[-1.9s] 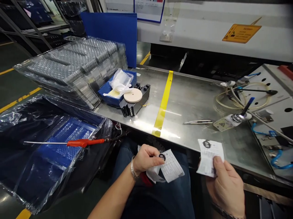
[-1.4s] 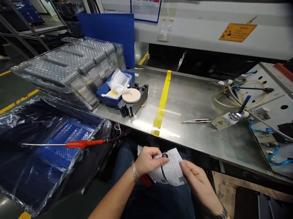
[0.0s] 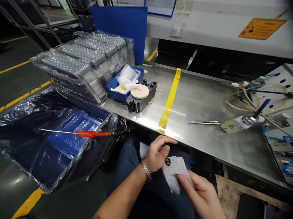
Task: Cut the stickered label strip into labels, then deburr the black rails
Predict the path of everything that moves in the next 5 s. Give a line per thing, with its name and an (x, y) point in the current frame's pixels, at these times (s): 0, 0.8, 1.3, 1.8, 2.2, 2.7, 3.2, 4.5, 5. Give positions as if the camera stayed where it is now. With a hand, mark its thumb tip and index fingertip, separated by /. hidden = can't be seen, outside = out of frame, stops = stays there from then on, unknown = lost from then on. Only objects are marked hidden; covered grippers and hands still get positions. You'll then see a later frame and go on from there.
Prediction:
white printed label strip: (167, 170) (170, 173) (167, 170) (169, 167) (169, 155) (172, 169) (172, 168) (174, 176) (169, 169)
stack of white labels: (177, 173) (185, 160) (182, 166) (174, 168) (177, 167) (197, 170) (184, 167) (205, 160) (186, 169)
left hand: (171, 148)/(175, 149) (175, 164)/(164, 163) (175, 153)/(168, 158) (170, 150)/(169, 158) (170, 148)/(173, 145) (172, 164)/(164, 162) (177, 159)/(167, 159) (170, 170)/(165, 168) (179, 161)/(172, 162)
right hand: (178, 178)/(172, 180) (188, 163)/(183, 160) (183, 168)/(177, 169) (173, 171)/(174, 182) (172, 178)/(170, 183) (200, 170)/(192, 160) (182, 168)/(175, 163) (207, 163)/(203, 157) (186, 173)/(181, 176)

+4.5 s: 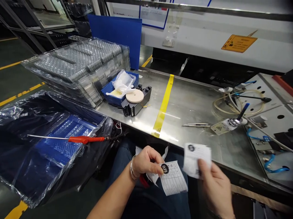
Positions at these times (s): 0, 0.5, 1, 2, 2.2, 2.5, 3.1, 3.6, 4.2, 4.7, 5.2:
white printed label strip: (168, 178) (163, 172) (169, 175) (167, 174) (172, 175) (176, 180) (173, 187) (171, 180) (162, 178) (169, 176) (172, 183)
stack of white labels: (197, 161) (180, 171) (192, 175) (181, 175) (194, 182) (205, 178) (194, 164) (187, 174) (206, 164) (176, 174) (203, 181)
left hand: (164, 172)/(159, 171) (173, 163)/(166, 165) (171, 173)/(164, 171) (173, 160)/(174, 154) (170, 153)/(174, 161) (172, 170)/(166, 168) (168, 177)/(163, 174) (176, 168)/(170, 169) (173, 165)/(164, 166) (180, 166)/(176, 162) (172, 176)/(165, 172)
right hand: (199, 163)/(195, 158) (180, 174)/(175, 178) (193, 176)/(186, 167) (181, 177)/(174, 175) (197, 181)/(187, 173) (207, 172)/(200, 165) (196, 166)/(192, 161) (191, 172)/(179, 169) (202, 164)/(199, 160) (177, 174)/(177, 186) (205, 178)/(198, 171)

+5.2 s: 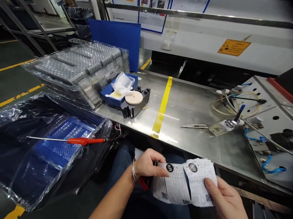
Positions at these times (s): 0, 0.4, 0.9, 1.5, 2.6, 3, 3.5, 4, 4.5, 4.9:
white printed label strip: (171, 184) (168, 191) (165, 184) (161, 181) (174, 188) (165, 184) (164, 185) (179, 193) (167, 179) (167, 185)
stack of white labels: (201, 182) (196, 167) (181, 177) (199, 168) (192, 185) (208, 168) (180, 178) (202, 189) (212, 169) (182, 177)
left hand: (171, 176)/(164, 173) (169, 178)/(157, 174) (176, 168)/(166, 170) (163, 175)/(158, 174) (170, 175)/(163, 174) (168, 177)/(155, 178) (177, 171)/(165, 172) (171, 175)/(167, 176) (169, 180)/(159, 175) (176, 174)/(164, 171)
right hand: (203, 178)/(196, 172) (199, 168)/(194, 163) (182, 175)/(173, 170) (197, 167)/(193, 162) (193, 178)/(182, 172) (206, 168)/(200, 163) (183, 176)/(172, 172) (204, 181)/(193, 176) (208, 166)/(202, 160) (180, 176)/(170, 172)

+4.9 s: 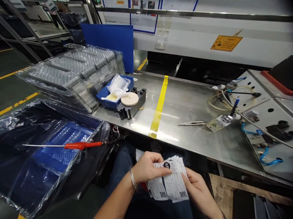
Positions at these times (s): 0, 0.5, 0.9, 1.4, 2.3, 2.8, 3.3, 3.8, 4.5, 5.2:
white printed label strip: (165, 184) (165, 181) (172, 188) (173, 185) (166, 186) (162, 185) (164, 186) (171, 190) (167, 187) (163, 186)
stack of white labels: (179, 175) (186, 189) (200, 181) (182, 175) (185, 182) (186, 167) (179, 178) (192, 184) (181, 176) (186, 182)
left hand: (173, 173)/(161, 171) (167, 160)/(173, 164) (170, 176)/(165, 172) (176, 174)/(167, 172) (167, 172)/(159, 172) (165, 177)/(154, 176) (176, 168)/(168, 168) (166, 177)/(162, 178) (173, 168)/(165, 169) (165, 164)/(161, 168)
right hand: (176, 174)/(167, 171) (186, 184)/(178, 184) (203, 176)/(195, 172) (177, 182)/(171, 173) (184, 178)/(175, 175) (187, 166)/(182, 163) (181, 172)/(171, 171) (193, 178)/(184, 173) (178, 177)/(169, 171) (185, 177)/(176, 172)

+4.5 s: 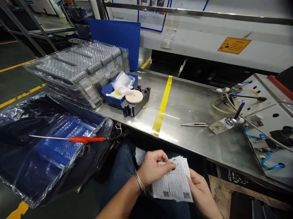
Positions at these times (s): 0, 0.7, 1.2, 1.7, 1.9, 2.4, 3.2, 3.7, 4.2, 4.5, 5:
white printed label strip: (169, 184) (165, 182) (165, 188) (169, 182) (167, 187) (162, 183) (167, 182) (156, 177) (169, 179) (174, 179) (170, 186)
stack of white labels: (183, 174) (188, 180) (189, 165) (183, 173) (185, 183) (189, 175) (178, 174) (202, 166) (175, 174) (177, 176) (188, 184)
left hand: (176, 166)/(167, 167) (169, 162)/(163, 166) (163, 175)/(154, 174) (173, 169)/(166, 170) (172, 175)/(164, 173) (165, 180)/(152, 178) (175, 171)/(164, 165) (160, 166)/(153, 167) (179, 172)/(168, 168) (182, 173)/(173, 162) (167, 166)/(164, 172)
right hand: (180, 175)/(171, 169) (187, 175)/(178, 170) (191, 164)/(186, 160) (185, 170)/(174, 170) (184, 176)/(175, 174) (194, 170)/(187, 167) (178, 169)/(169, 170) (200, 162)/(195, 160) (174, 171)/(166, 171) (180, 169)/(170, 172) (188, 179)/(179, 175)

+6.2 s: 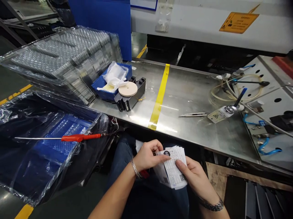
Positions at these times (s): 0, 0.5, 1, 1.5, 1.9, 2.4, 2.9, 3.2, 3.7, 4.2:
white printed label strip: (161, 170) (156, 165) (161, 176) (164, 170) (161, 167) (162, 170) (162, 173) (158, 174) (167, 174) (163, 179)
stack of white labels: (176, 167) (201, 156) (174, 169) (181, 172) (197, 154) (175, 168) (185, 173) (200, 159) (178, 164) (179, 174)
left hand: (170, 157)/(162, 154) (156, 162)/(146, 165) (172, 164)/(160, 161) (164, 156)/(162, 157) (159, 162)/(151, 163) (171, 159)/(161, 159) (162, 162)/(159, 162) (156, 165)/(149, 164) (169, 160)/(161, 162) (167, 163)/(161, 159)
right hand: (176, 162)/(168, 160) (198, 153)/(192, 148) (176, 164)/(167, 163) (182, 165)/(173, 164) (196, 152)/(190, 147) (178, 160)/(168, 164) (186, 167)/(176, 164) (199, 155)/(192, 150) (178, 161)/(168, 163) (179, 166)/(170, 167)

